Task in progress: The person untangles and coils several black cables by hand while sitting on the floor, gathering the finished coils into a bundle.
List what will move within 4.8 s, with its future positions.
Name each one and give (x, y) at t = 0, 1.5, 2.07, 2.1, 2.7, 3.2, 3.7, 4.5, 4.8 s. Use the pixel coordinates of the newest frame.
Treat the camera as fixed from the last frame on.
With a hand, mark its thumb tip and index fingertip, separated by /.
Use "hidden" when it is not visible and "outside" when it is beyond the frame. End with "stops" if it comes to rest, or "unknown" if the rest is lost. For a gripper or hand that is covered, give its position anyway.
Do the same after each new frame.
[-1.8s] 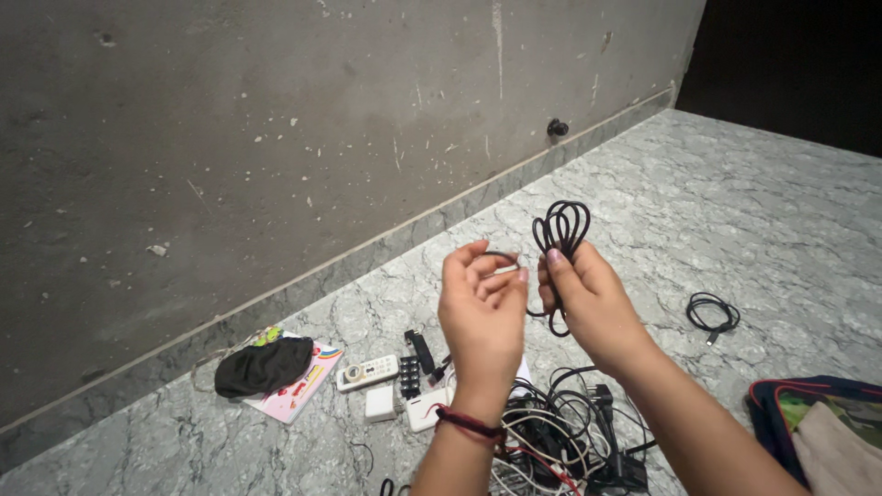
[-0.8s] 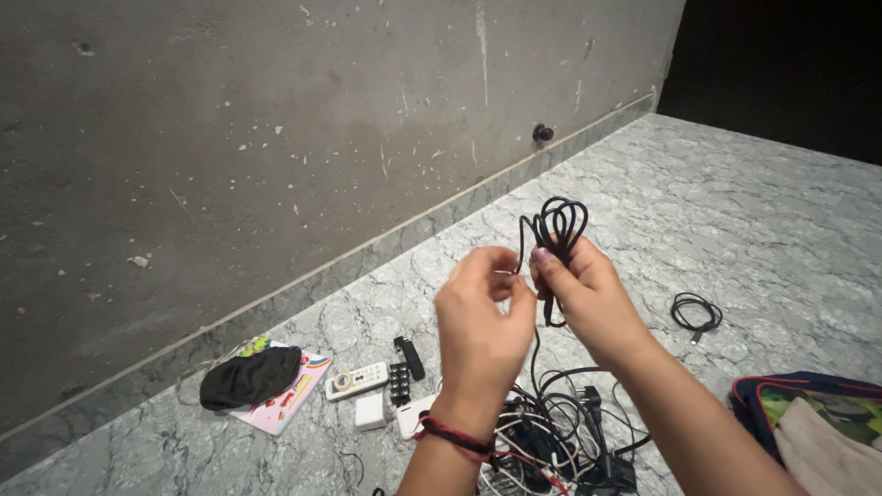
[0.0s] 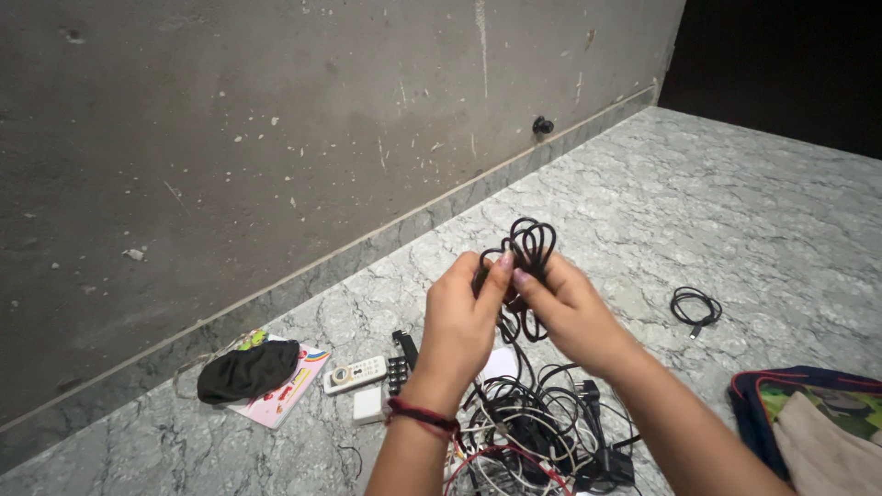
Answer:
long black cable: (524, 273) (580, 242) (661, 214) (663, 214) (791, 202) (696, 239) (612, 260) (565, 269) (561, 267)
left hand: (507, 260)/(499, 285) (525, 295)/(498, 285) (455, 283)/(448, 300) (448, 281)/(442, 298) (362, 302)/(352, 319) (394, 278)/(390, 295) (459, 323)/(450, 326) (515, 320)/(512, 323) (509, 323)/(496, 287)
right hand: (519, 278)/(506, 270) (565, 237)/(559, 234) (642, 200)/(637, 199) (646, 199)/(642, 198) (775, 188)/(774, 194) (679, 236)/(667, 239) (596, 266)/(589, 263) (554, 278)/(546, 276) (548, 279)/(542, 278)

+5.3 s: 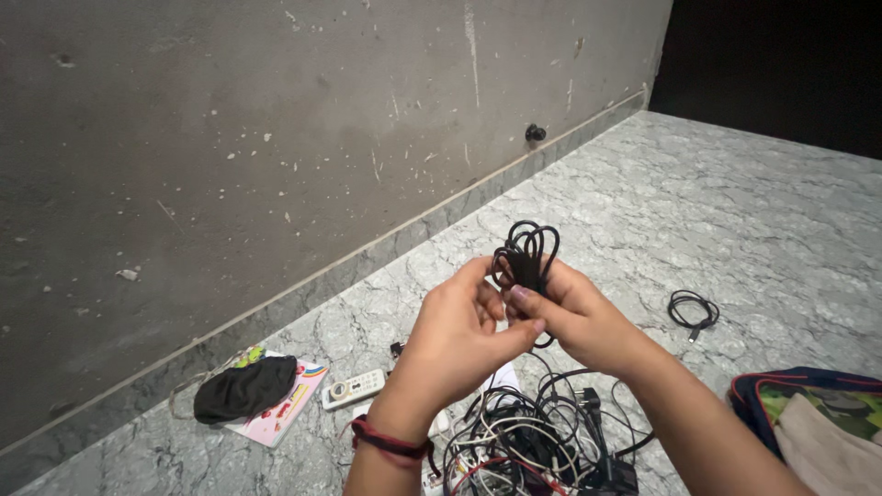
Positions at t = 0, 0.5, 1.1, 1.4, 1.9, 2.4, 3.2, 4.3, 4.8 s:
long black cable: (526, 277) (496, 307) (507, 333) (495, 338) (489, 351) (465, 367) (457, 373) (399, 431) (417, 435)
left hand: (540, 326)/(515, 280) (524, 290)/(488, 295) (521, 310)/(498, 308) (508, 315)/(488, 316) (500, 325)/(487, 341) (478, 346)/(463, 354) (470, 355)/(451, 366) (361, 390)/(357, 401) (373, 457)/(364, 460)
right hand: (521, 297)/(501, 271) (497, 334)/(485, 317) (521, 333)/(492, 353) (505, 329)/(491, 356) (491, 342)/(476, 371) (465, 375)/(454, 391) (467, 386)/(446, 391) (397, 439)/(394, 457) (417, 444)/(419, 465)

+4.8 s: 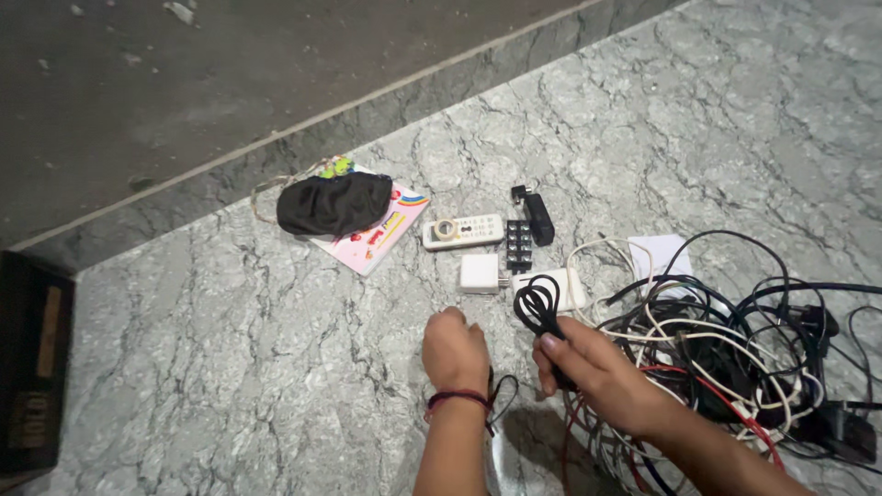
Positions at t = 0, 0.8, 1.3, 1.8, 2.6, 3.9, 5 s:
long black cable: (549, 331) (590, 303) (788, 209) outside (874, 220) outside outside
thin black twist tie: hidden hidden (702, 201) (864, 227) hidden hidden hidden
left hand: (475, 327)/(464, 327) (484, 307)/(479, 311) (678, 238)/(669, 243) (798, 250)/(812, 240) outside outside outside
right hand: (548, 342)/(545, 366) (592, 312)/(582, 337) (781, 228)/(745, 251) outside/(839, 247) (840, 261)/(835, 255) outside outside

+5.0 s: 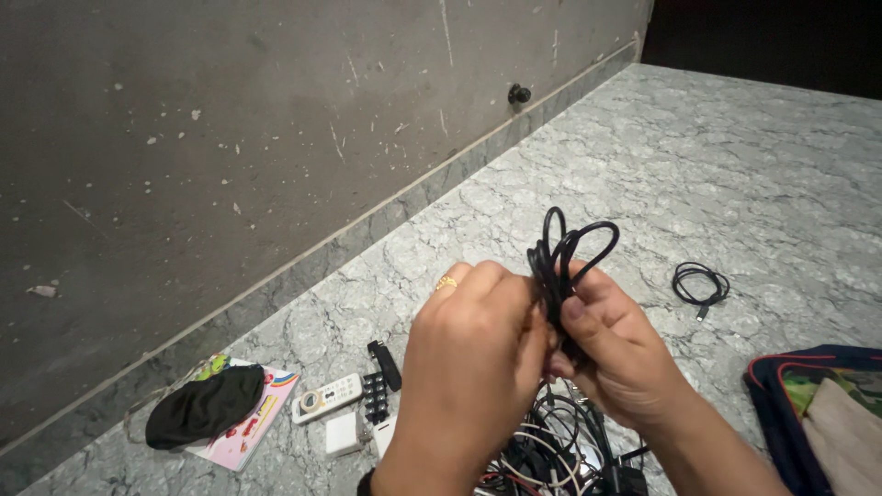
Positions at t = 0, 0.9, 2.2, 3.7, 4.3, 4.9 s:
long black cable: (562, 296) (568, 286) (548, 294) (543, 275) (558, 272) (557, 272)
thin black twist tie: hidden (565, 311) (544, 309) (536, 287) (544, 279) (547, 282)
left hand: (538, 316)/(523, 317) (553, 319)/(550, 300) (527, 310)/(538, 325) (524, 285)/(524, 308) (552, 303)/(542, 290) (548, 312)/(541, 285)
right hand: (575, 306)/(549, 283) (582, 288)/(547, 290) (563, 299)/(540, 293) (543, 299)/(532, 286) (560, 284)/(549, 282) (565, 284)/(553, 276)

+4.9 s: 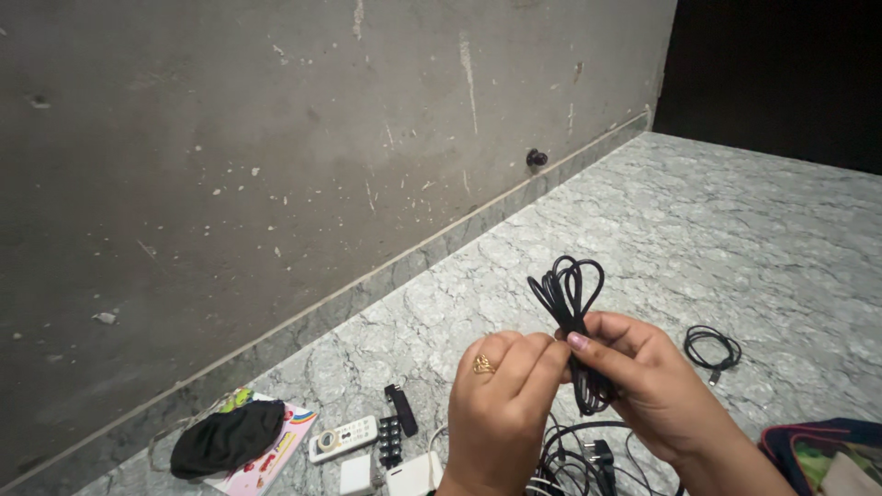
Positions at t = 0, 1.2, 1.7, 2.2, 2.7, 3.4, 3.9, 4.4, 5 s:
long black cable: (575, 331) (564, 348) (574, 336) (572, 339) (566, 334) (579, 338) (568, 346) (562, 357) (571, 362)
thin black twist tie: (566, 340) (551, 357) (563, 343) (562, 344) (553, 342) (565, 346) (557, 356) (549, 366) (561, 368)
left hand: (568, 370)/(562, 344) (542, 358)/(543, 355) (552, 366)/(547, 357) (544, 355)/(546, 356) (539, 344)/(540, 352) (557, 373)/(550, 353) (547, 362)/(542, 369) (537, 376)/(528, 362) (547, 387)/(543, 384)
right hand: (583, 343)/(572, 334) (570, 365)/(562, 361) (578, 346)/(569, 342) (575, 345)/(567, 343) (573, 350)/(562, 343) (584, 349)/(577, 345) (574, 360)/(570, 352) (566, 369)/(558, 361) (574, 367)/(572, 370)

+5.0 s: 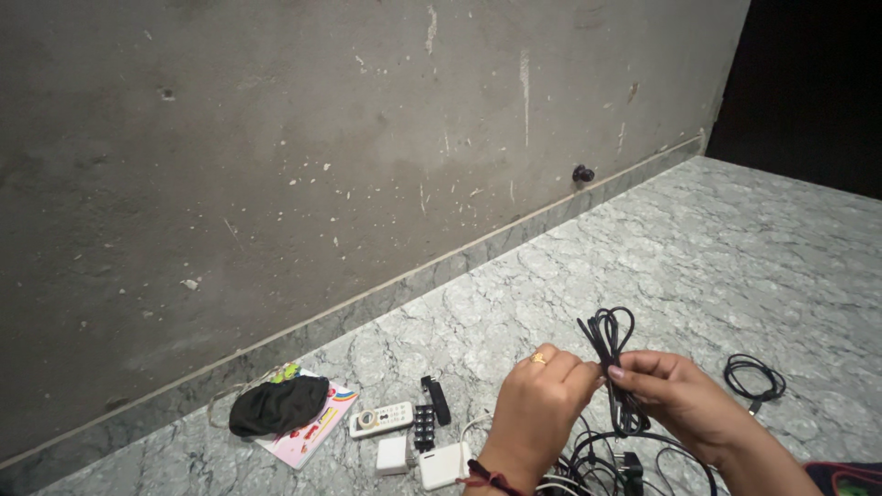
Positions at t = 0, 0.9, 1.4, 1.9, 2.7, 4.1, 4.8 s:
left hand: (594, 384)/(590, 381) (592, 395)/(591, 364) (579, 390)/(586, 386) (579, 396)/(586, 390) (600, 381)/(591, 379) (589, 386)/(578, 366) (585, 365)/(580, 367)

